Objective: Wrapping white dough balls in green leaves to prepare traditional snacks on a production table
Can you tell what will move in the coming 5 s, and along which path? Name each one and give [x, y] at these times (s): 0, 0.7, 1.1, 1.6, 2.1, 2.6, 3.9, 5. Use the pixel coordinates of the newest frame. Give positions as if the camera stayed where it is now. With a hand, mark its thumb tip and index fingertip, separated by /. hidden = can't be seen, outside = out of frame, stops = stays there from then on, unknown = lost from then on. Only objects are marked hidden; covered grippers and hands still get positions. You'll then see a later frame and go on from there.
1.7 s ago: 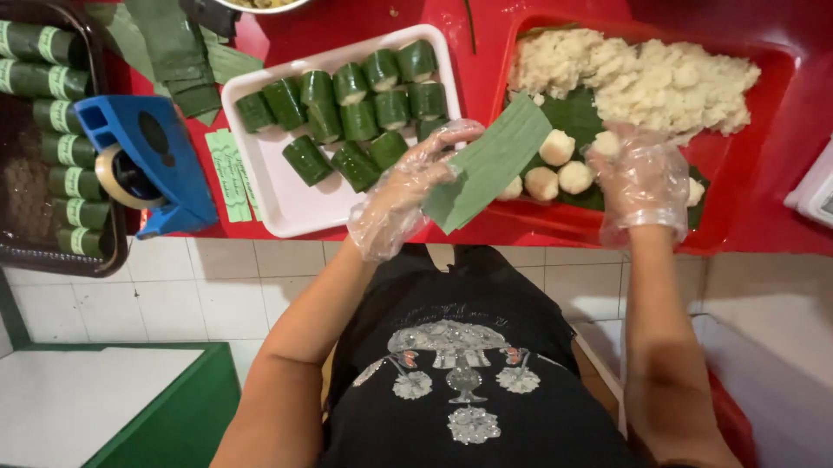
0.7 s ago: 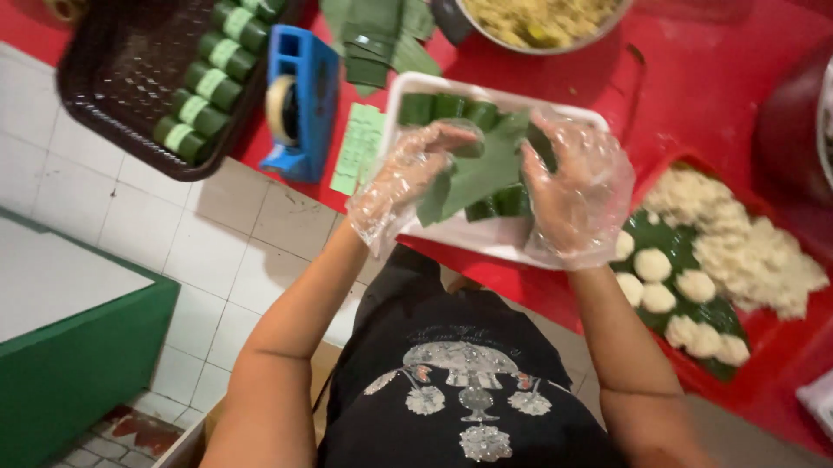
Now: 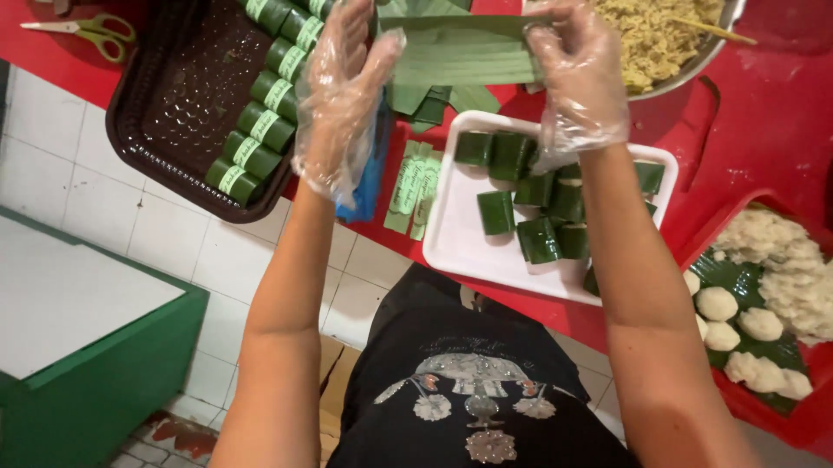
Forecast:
green banana leaf piece: [462, 49] [649, 288] [722, 340] [754, 385] [765, 363] [781, 360] [784, 359] [746, 339]
white dough ball: [760, 324] [760, 324] [760, 324] [760, 324] hidden hidden [822, 355] [776, 350]
left hand: [401, 39]/outside [659, 311]/[653, 277] [762, 360]/[676, 333] outside/[818, 379] [794, 373]/[778, 335] [783, 359]/[792, 326] [798, 339]/[793, 327] [729, 327]/[756, 301]
right hand: [532, 37]/[528, 27] [724, 319]/[724, 306] [743, 363]/[757, 366] [743, 368]/[756, 373] [759, 330]/[768, 313] [738, 316]/[759, 302] [783, 351]/outside [797, 363]/[773, 341]

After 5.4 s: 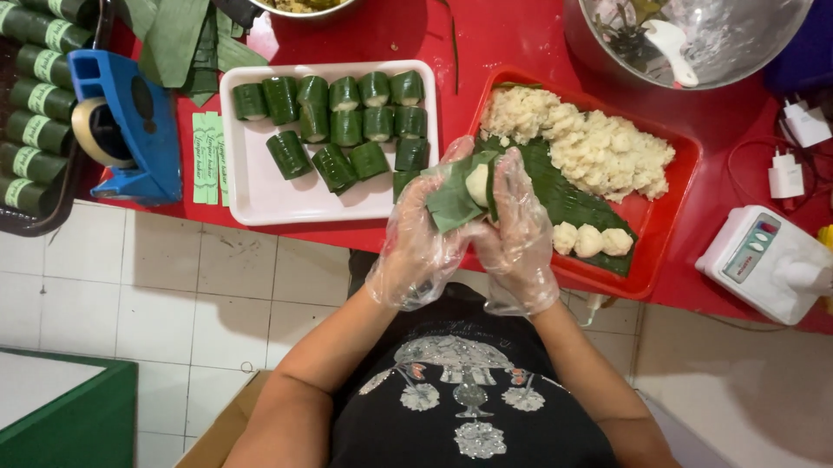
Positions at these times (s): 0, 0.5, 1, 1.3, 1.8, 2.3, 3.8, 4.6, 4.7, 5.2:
green banana leaf piece: [469, 191] [470, 190] [494, 177] [490, 176] [481, 169] [470, 164] [496, 174] [485, 159] [479, 161] [467, 181]
left hand: [438, 175]/[457, 137] [456, 187]/[466, 144] [416, 158]/[455, 160] [525, 157]/[490, 150] [501, 161]/[466, 163] [482, 160]/[456, 164] [482, 192]/[474, 177] [487, 186]/[473, 161] [494, 182]/[469, 155] [485, 193]/[471, 169]
right hand: [466, 227]/[497, 159] [491, 187]/[513, 140] [482, 190]/[537, 135] [474, 184]/[516, 159] [478, 191]/[501, 163] [468, 200]/[476, 180] [492, 175]/[523, 139] [491, 193]/[488, 167] [495, 199]/[482, 185] [457, 194]/[471, 150]

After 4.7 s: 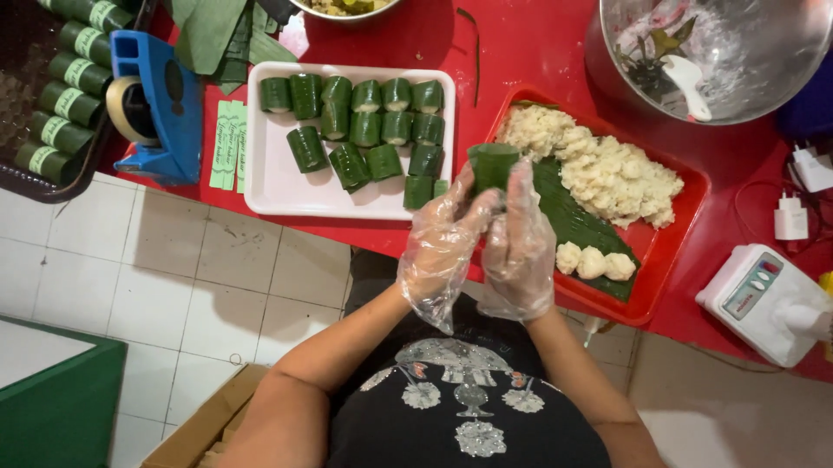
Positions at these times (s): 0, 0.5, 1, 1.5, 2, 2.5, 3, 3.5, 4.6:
green banana leaf piece: [493, 169] [480, 188] [386, 220] [278, 148] stops
left hand: [506, 189]/[484, 163] [496, 201]/[484, 177] [398, 229]/[383, 206] [293, 153]/[272, 153] [272, 148]/[260, 129] [259, 158]/[250, 152] [301, 177]/[302, 164] [243, 156]/[236, 144] [189, 10]/[191, 8]
right hand: [504, 209]/[494, 192] [469, 199]/[486, 159] [401, 223]/[409, 184] [408, 210]/[413, 181] [412, 201]/[412, 186] [462, 199]/[464, 184] [515, 210]/[528, 182] [511, 205]/[524, 183] [521, 187]/[534, 167]

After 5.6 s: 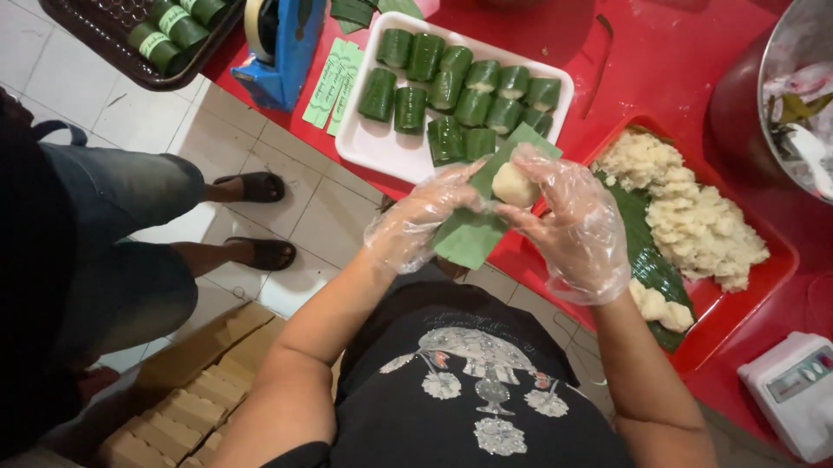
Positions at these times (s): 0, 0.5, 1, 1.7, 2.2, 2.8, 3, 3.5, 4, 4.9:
light green tapered banana leaf: [492, 198] [482, 212] [488, 214] [478, 206] [488, 200] [500, 178] [492, 168] [477, 158] [473, 162] [374, 149]
left hand: [480, 223]/[487, 189] [540, 207]/[515, 161] [525, 193]/[509, 161] [524, 188]/[492, 165] [498, 216]/[521, 172] [485, 185]/[490, 172] [499, 183]/[494, 174] [492, 185]/[482, 170] [474, 168]/[449, 154] [376, 158]/[377, 163]
right hand: [499, 206]/[518, 158] [498, 222]/[532, 162] [489, 225]/[494, 165] [504, 219]/[486, 172] [507, 208]/[494, 152] [509, 201]/[510, 148] [491, 191]/[503, 149] [489, 187]/[491, 158] [486, 185]/[491, 143] [380, 158]/[389, 134]

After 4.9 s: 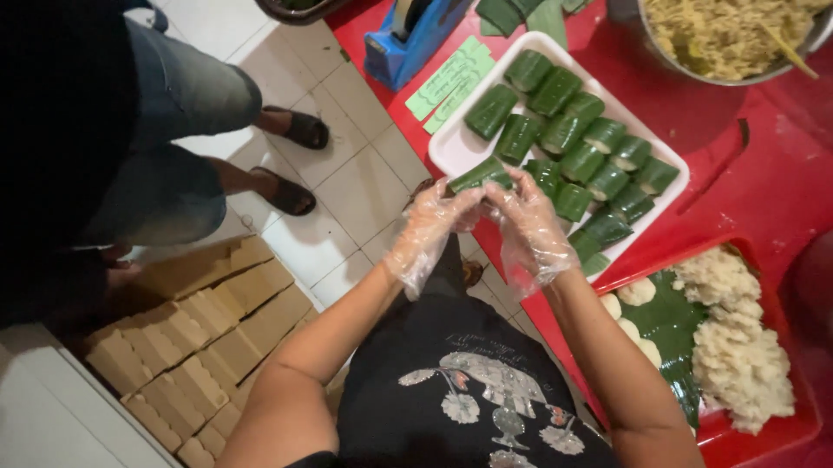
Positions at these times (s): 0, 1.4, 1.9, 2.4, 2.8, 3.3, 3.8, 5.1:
light green tapered banana leaf: [479, 177] [472, 174] [485, 190] [461, 154] [480, 155] [474, 139] [470, 143] [462, 141]
left hand: [482, 190]/[474, 189] [498, 190]/[488, 165] [490, 205]/[496, 177] [474, 150]/[463, 150] [492, 148]/[474, 156] [479, 142]/[462, 139] [470, 150]/[459, 134] [460, 90]/[464, 84]
right hand: [483, 189]/[497, 165] [497, 211]/[498, 190] [621, 162]/[617, 150] [668, 184]/[668, 180] [477, 169]/[487, 159] [466, 141]/[472, 145] [475, 156]/[486, 147] outside

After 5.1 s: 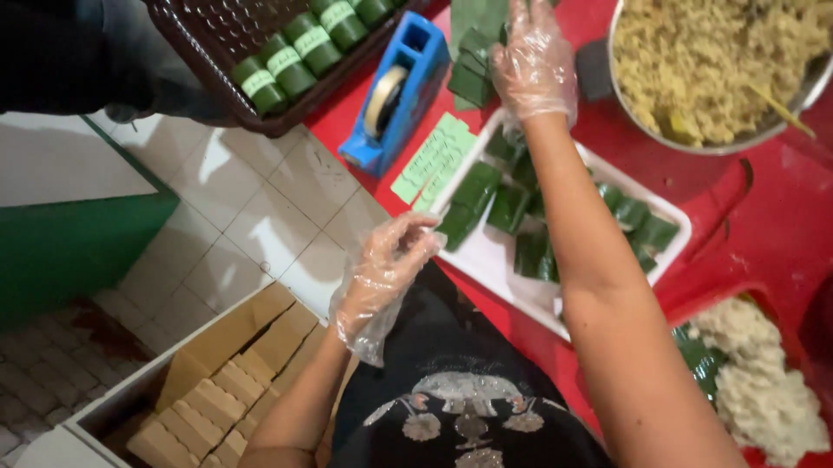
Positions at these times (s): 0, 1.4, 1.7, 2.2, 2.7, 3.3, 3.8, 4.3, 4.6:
long green banana leaf piece: hidden [568, 249] [631, 328] [634, 356] [625, 356] [626, 368] [623, 399] [631, 421] [628, 434]
white dough ball: [655, 350] [655, 350] [655, 350] [655, 350] [674, 354] [705, 407] [656, 401] [651, 425] [646, 433]
left hand: [441, 241]/[445, 226] [468, 202]/[594, 234] [583, 310]/[627, 308] [618, 360]/[619, 333] [609, 361]/[592, 340] [604, 373]/[595, 348] [583, 334]/[649, 366] [619, 375]/[647, 389] [618, 374]/[653, 395]
right hand: [497, 49]/outside [650, 234]/[661, 223] [706, 320]/[717, 314] [655, 371]/[679, 350] [652, 354]/[671, 332] [680, 411]/[729, 395] [632, 404]/[672, 399] outside/[735, 410] [660, 463]/[693, 398]

